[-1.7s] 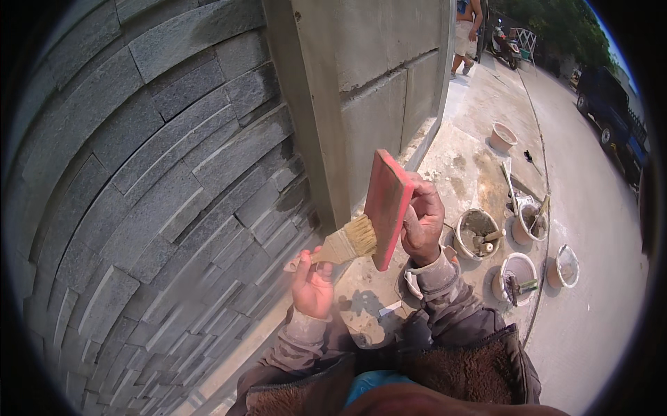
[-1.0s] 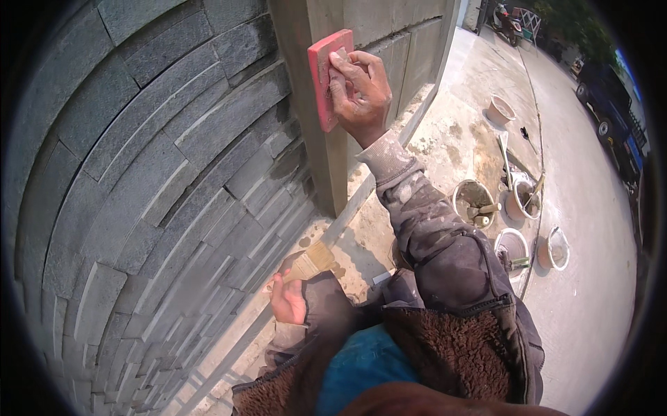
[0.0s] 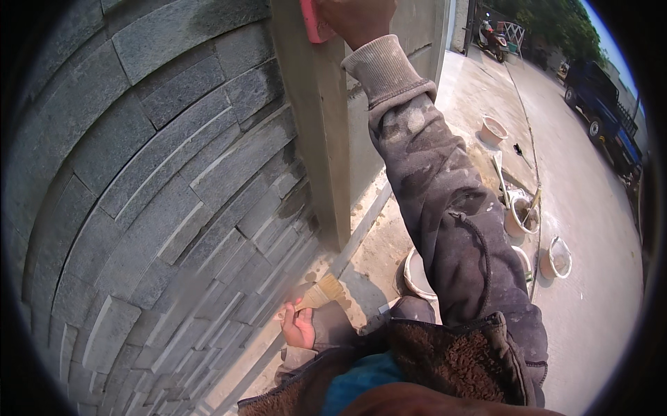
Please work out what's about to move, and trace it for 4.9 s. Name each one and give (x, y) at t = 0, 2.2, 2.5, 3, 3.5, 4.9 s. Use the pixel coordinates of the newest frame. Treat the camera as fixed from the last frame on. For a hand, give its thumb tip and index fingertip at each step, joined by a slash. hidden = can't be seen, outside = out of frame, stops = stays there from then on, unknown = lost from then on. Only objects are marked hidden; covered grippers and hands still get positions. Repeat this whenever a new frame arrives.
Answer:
red rectangular hand float: (315, 19) (359, 189) (326, 150) (348, 173) (353, 199) (328, 171)
wooden-handled paintbrush: (317, 294) (330, 304) stops
left hand: (286, 305)/(286, 301) (299, 308)/(297, 304) stops
right hand: outside (361, 177)/(362, 165) (342, 137)/(343, 123) (350, 175)/(350, 164) (355, 202)/(353, 191) (335, 173)/(334, 162)

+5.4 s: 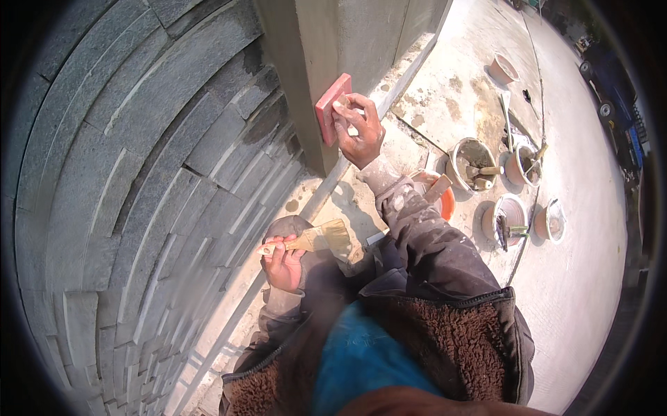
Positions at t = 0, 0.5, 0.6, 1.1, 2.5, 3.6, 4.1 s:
red rectangular hand float: (332, 107) (322, 42) (319, 26) hidden hidden outside outside
wooden-handled paintbrush: (312, 239) (308, 241) (311, 238) (309, 238) (328, 211) stops
left hand: (278, 247)/(276, 242) (277, 249)/(272, 244) (278, 244)/(274, 238) (278, 246)/(274, 240) (307, 211)/(304, 207) (299, 211)/(299, 207) (297, 215)/(294, 209)
right hand: (333, 110)/(328, 99) outside (329, 32)/(324, 16) unknown

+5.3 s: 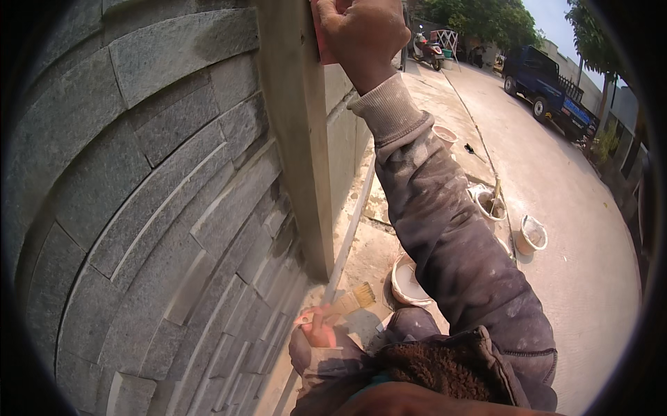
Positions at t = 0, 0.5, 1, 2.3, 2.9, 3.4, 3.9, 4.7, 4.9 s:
red rectangular hand float: (323, 31) (367, 31) (319, 25) (300, 99) (372, 204) (337, 199) (332, 188) (323, 169) (335, 184)
wooden-handled paintbrush: (342, 305) (343, 303) (343, 305) (330, 319) (341, 318) (346, 318) stops
left hand: (317, 310)/(313, 308) (316, 310)/(312, 307) (316, 311)/(313, 308) (304, 324)/(301, 320) (314, 328)/(311, 324) (325, 324)/(323, 322) (323, 327)/(321, 325) stops
right hand: outside outside outside (319, 60)/(316, 40) (376, 203)/(375, 177) (320, 220)/(315, 214) (307, 102)/(305, 98) (334, 156)/(330, 139) (340, 178)/(338, 162)

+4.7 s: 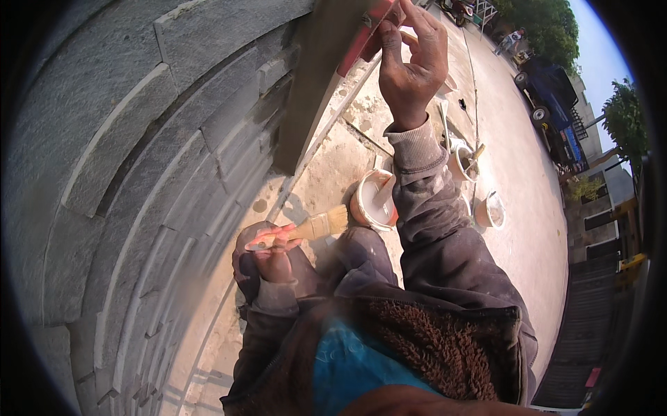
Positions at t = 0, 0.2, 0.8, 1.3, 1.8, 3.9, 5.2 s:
red rectangular hand float: (367, 31) (359, 59) (342, 98) (338, 126) (396, 82) hidden outside
wooden-handled paintbrush: (307, 229) (310, 227) (307, 224) (286, 217) (313, 213) (315, 220) (305, 217)
left hand: (280, 233)/(276, 226) (283, 232)/(278, 225) (280, 230)/(275, 223) (251, 234)/(252, 227) (286, 218)/(282, 212) (284, 220)/(281, 218) (281, 219)/(276, 215)
right hand: (385, 24)/(397, 2) (367, 55)/(376, 37) (347, 93)/(352, 77) (343, 127)/(347, 113) (398, 98)/(395, 83) unknown

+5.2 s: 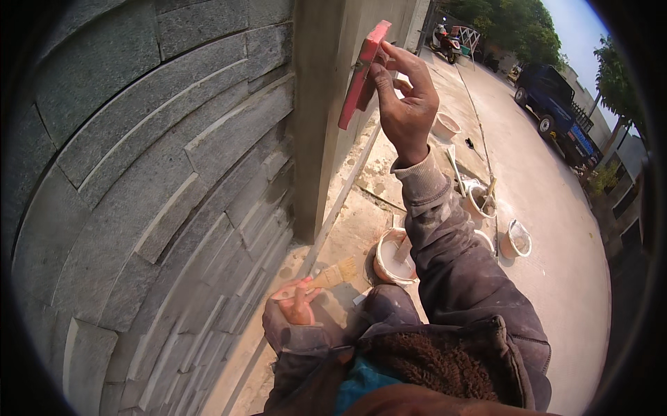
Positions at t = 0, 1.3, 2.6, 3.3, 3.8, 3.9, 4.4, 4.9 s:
red rectangular hand float: (364, 73) (465, 252) (444, 290) (344, 254) (326, 236) (325, 228) (324, 205) (330, 196)
wooden-handled paintbrush: (323, 280) (314, 289) (334, 275) (319, 296) (336, 337) (336, 337) (338, 333) (341, 331)
left hand: (301, 283)/(297, 281) (286, 291)/(281, 286) (318, 286)/(310, 282) (323, 300)/(319, 299) (338, 353)/(326, 355) (339, 354)/(327, 356) (337, 350)/(323, 352) (338, 348)/(327, 346)
right hand: (374, 70)/(382, 47) (473, 245)/(467, 241) (450, 279)/(442, 279) (347, 263)/(349, 250) (328, 242)/(327, 237) (329, 235)/(327, 231) (329, 210)/(319, 214) (338, 205)/(330, 198)

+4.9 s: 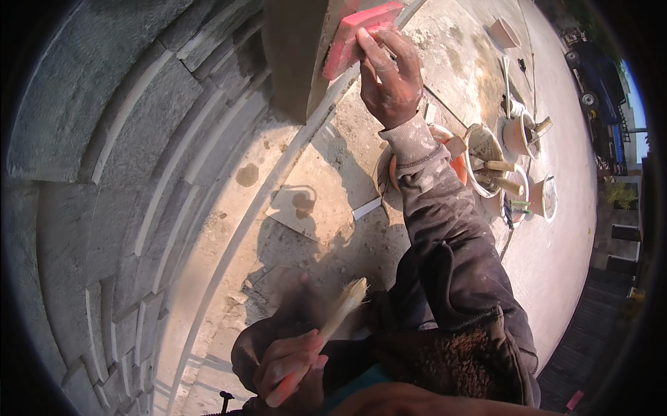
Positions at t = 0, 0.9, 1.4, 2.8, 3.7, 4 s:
red rectangular hand float: (357, 37) (330, 75) (340, 84) (446, 195) (431, 200) (436, 201)
wooden-handled paintbrush: (331, 323) (288, 301) (291, 267) (384, 205) (439, 170) (417, 163)
left hand: (323, 354)/(304, 359) (271, 328)/(257, 321) (275, 285)/(267, 281) (375, 208)/(369, 200) (440, 180)/(439, 173) (419, 168)/(415, 161)
right hand: (368, 59)/(359, 37) (333, 98)/(346, 73) (338, 87)/(347, 63) (459, 187)/(448, 176) (442, 186)/(432, 184) (447, 192)/(436, 187)

